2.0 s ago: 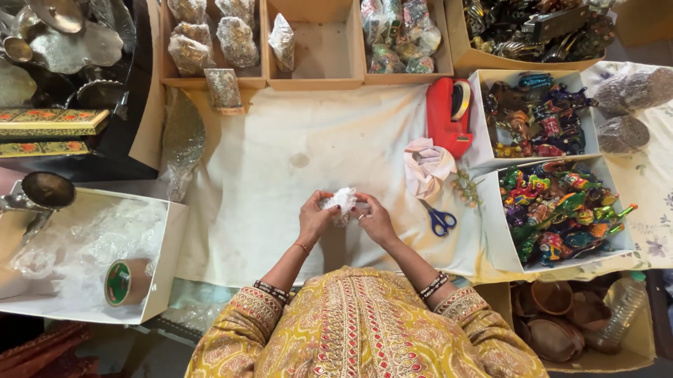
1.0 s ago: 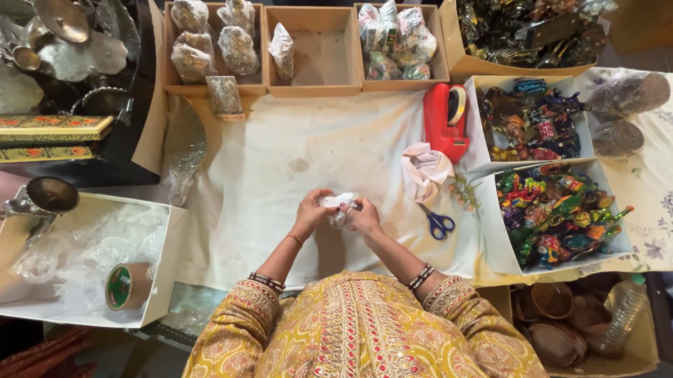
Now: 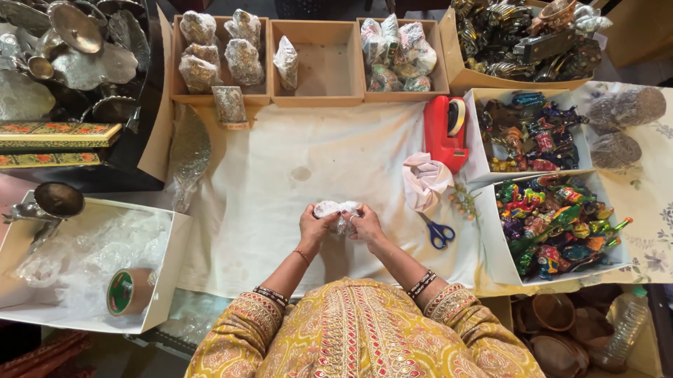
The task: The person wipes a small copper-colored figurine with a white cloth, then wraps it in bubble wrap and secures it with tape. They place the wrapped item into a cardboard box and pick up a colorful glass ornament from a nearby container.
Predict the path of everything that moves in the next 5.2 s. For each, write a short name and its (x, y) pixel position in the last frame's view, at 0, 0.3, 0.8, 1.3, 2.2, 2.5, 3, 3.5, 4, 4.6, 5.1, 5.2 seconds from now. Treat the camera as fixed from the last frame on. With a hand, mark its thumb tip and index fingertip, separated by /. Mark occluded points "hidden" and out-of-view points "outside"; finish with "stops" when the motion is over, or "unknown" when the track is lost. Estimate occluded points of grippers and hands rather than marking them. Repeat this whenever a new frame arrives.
left hand: (337, 212)/(326, 206) (338, 212)/(325, 207) (338, 211)/(324, 205) (338, 213)/(324, 207) (337, 210)/(325, 197) stops
right hand: (343, 213)/(350, 211) (344, 214)/(352, 212) (354, 219)/(363, 203) (345, 216)/(346, 213) (442, 213)/(440, 209) (471, 202)/(467, 201) (466, 148)/(470, 148) (453, 144)/(457, 147) (461, 143)/(461, 147) (459, 164)/(459, 165) stops

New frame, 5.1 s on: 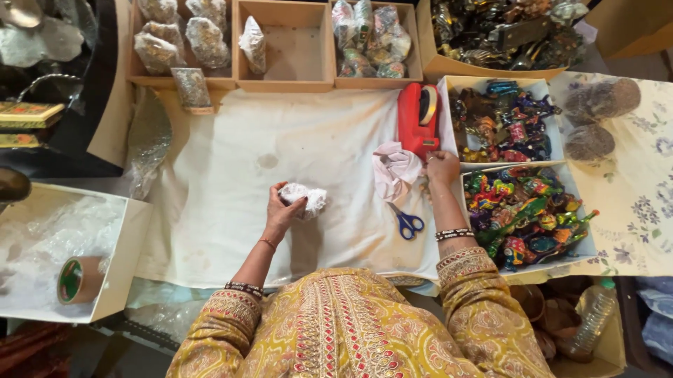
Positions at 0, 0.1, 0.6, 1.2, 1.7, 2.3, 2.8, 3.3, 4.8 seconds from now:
left hand: (304, 198)/(286, 183) (305, 198)/(287, 183) (306, 199)/(289, 187) (305, 200)/(285, 185) (305, 199)/(305, 190) (306, 201)/(306, 191) (306, 203)/(305, 192) (306, 203)/(304, 192) (306, 213)/(302, 199)
right hand: (427, 152)/(428, 155) (429, 153)/(430, 156) (356, 186)/(352, 181) (311, 195)/(314, 199) (316, 192)/(315, 195) (315, 197)/(320, 197) (311, 202)/(320, 200) (315, 206)/(322, 202) (322, 207)/(327, 196)

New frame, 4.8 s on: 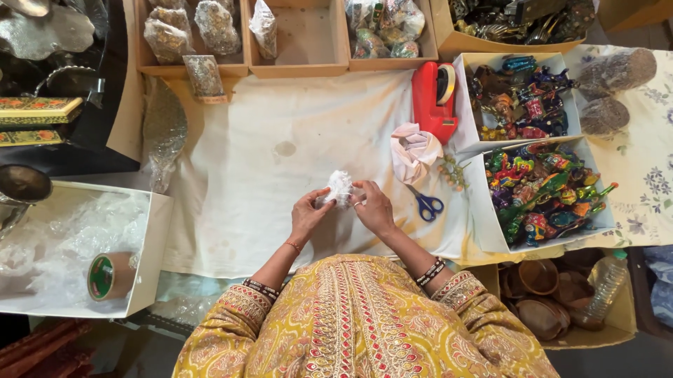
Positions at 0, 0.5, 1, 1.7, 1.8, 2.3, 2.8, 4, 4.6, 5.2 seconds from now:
right hand: (351, 197)/(355, 185) (340, 205)/(336, 197) (360, 190)/(357, 182) (347, 195)/(346, 183) (349, 197)/(348, 183) (343, 207)/(336, 195) (340, 209)/(331, 198) (448, 116)/(448, 119) (456, 122)/(456, 123) (449, 137)/(452, 137)

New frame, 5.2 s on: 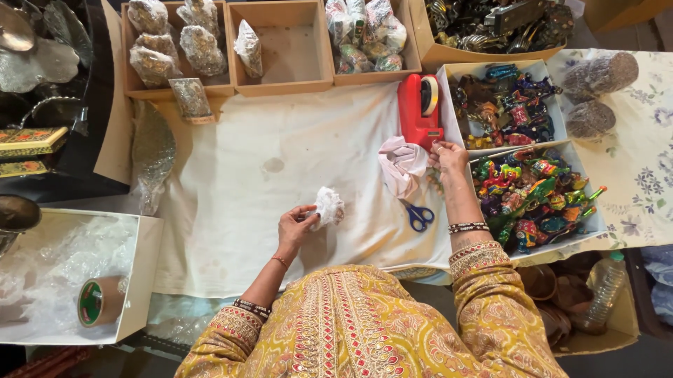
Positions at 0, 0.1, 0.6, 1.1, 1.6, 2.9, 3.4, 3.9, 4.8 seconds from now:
bubble-wrapped figurine: (328, 207) (328, 207) (328, 207) (323, 200) (319, 200) (323, 210) (336, 194) stops
left hand: (318, 216)/(316, 208) (317, 216)/(316, 208) (318, 216)/(316, 207) (316, 215)/(314, 207) (311, 215)/(314, 207) (320, 234)/(313, 211) (338, 206)/(329, 193) (343, 206)/(323, 170) (347, 207)/(325, 187)
right hand: (434, 143)/(437, 143) (434, 142)/(436, 144) (418, 157)/(418, 154) (317, 210)/(320, 209) (316, 210)/(320, 209) (356, 224)/(358, 223) (359, 224)/(359, 225) stops

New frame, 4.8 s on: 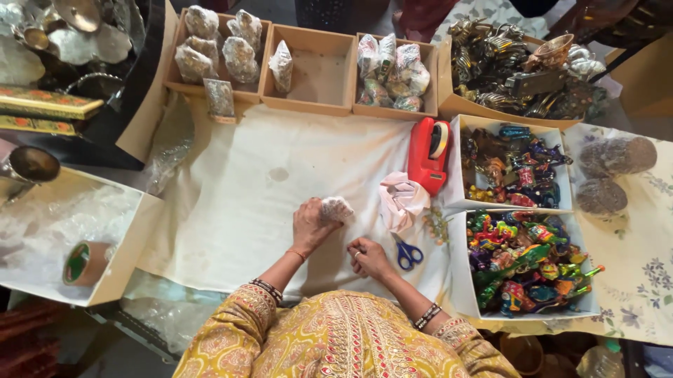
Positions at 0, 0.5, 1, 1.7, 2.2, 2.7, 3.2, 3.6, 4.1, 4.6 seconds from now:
bubble-wrapped figurine: (336, 211) (336, 208) (291, 137) (240, 54) (242, 74) stops
left hand: (340, 225)/(323, 201) (341, 223)/(327, 201) (304, 146)/(284, 140) (252, 69)/(220, 54) (251, 89)/(225, 71) (254, 90)/(219, 66) (314, 185)/(308, 159) (315, 215)/(314, 190) (312, 225)/(309, 202) (310, 231)/(305, 210)
right hand: (350, 249)/(349, 250) (361, 216)/(365, 206) (360, 216)/(363, 205) (360, 214)/(364, 203) (361, 214)/(365, 204) (361, 214)/(366, 203) (364, 215)/(367, 204) (360, 210)/(363, 201) (362, 224)/(366, 217) (531, 226)/(530, 224)

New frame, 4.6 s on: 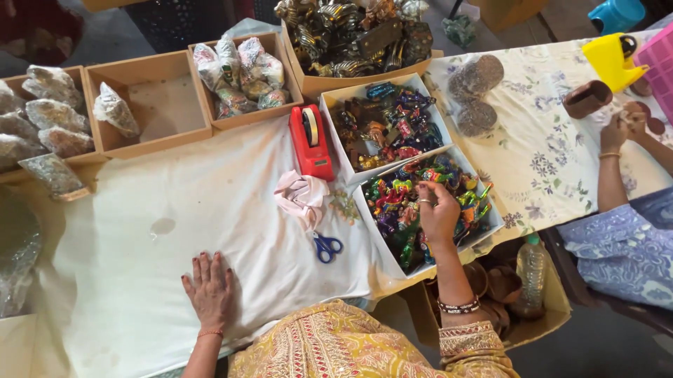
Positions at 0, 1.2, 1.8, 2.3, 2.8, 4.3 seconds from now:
right hand: (421, 186)/(421, 183) (435, 179)/(445, 172) (470, 166)/(463, 172) (430, 169)/(433, 166) (417, 183)/(424, 173) (433, 236)/(443, 209)

